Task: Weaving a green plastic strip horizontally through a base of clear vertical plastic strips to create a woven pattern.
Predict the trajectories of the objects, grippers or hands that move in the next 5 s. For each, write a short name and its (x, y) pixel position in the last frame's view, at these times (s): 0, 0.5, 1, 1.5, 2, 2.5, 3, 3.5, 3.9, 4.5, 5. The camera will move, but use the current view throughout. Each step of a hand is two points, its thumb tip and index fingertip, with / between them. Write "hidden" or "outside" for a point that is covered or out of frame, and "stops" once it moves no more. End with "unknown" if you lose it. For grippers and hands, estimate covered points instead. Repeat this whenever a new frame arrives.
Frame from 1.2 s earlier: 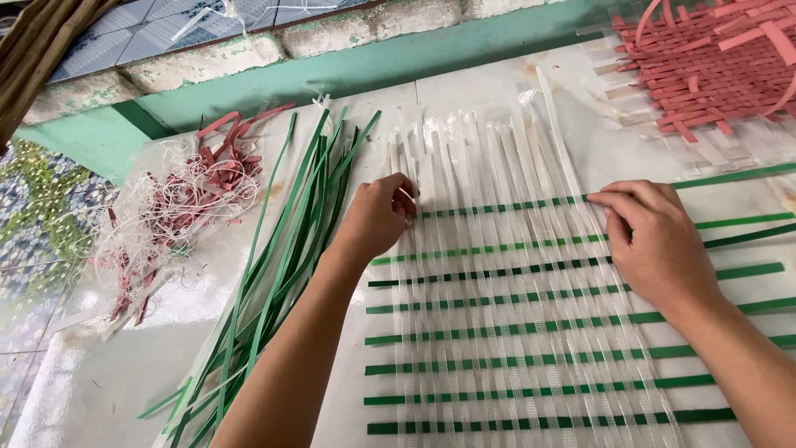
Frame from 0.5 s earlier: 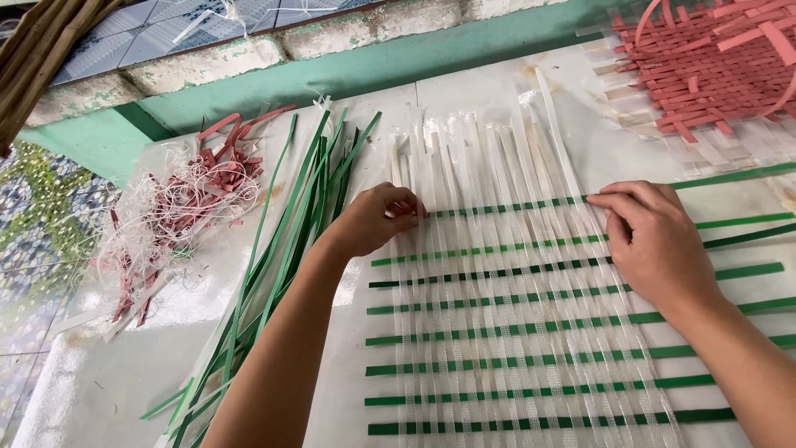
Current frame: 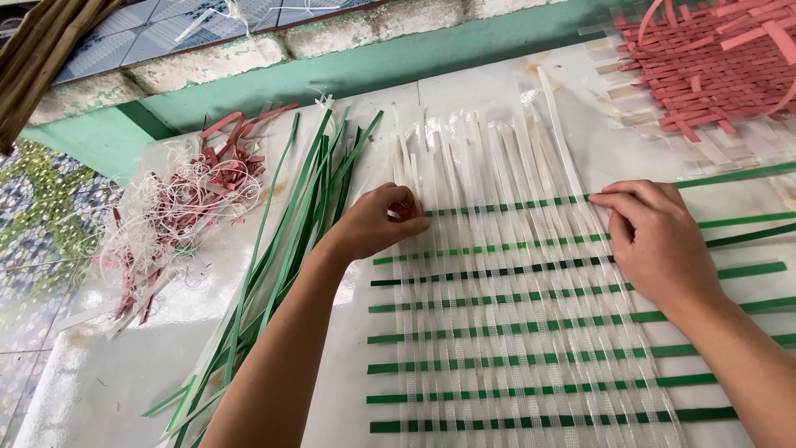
left hand: (425, 222)/(418, 223) (417, 201)/(411, 217) (409, 204)/(426, 199) (425, 211)/(426, 204) (412, 203)/(413, 210) (367, 191)/(377, 210) (434, 199)/(410, 204) (406, 212)/(421, 219) (417, 202)/(411, 216) (410, 213)/(402, 226) (412, 206)/(408, 205)

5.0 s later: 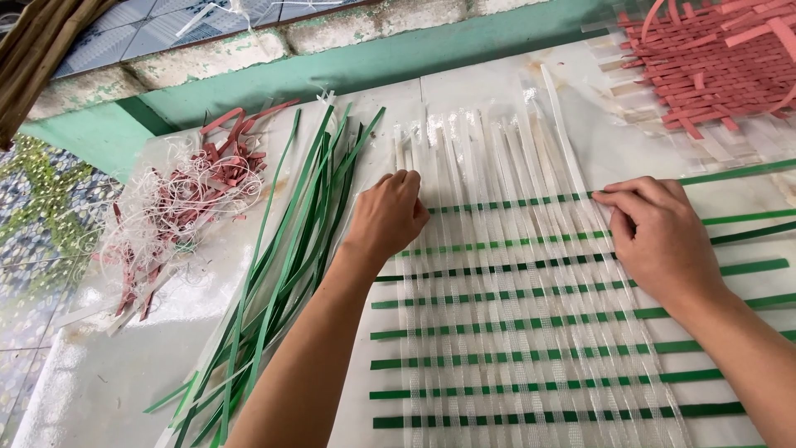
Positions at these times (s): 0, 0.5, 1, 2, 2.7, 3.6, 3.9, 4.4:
left hand: (413, 202)/(409, 200) (415, 200)/(407, 202) (356, 139)/(373, 171) (399, 193)/(398, 171) (407, 188)/(404, 181) (389, 184)/(407, 188) (390, 187)/(409, 187) (385, 195)/(414, 187)
right hand: (614, 211)/(597, 197) (616, 212)/(597, 197) (613, 213)/(596, 196) (615, 210)/(595, 192) (616, 210)/(596, 190) (622, 215)/(586, 193) (619, 207)/(602, 181) (617, 208)/(595, 190)

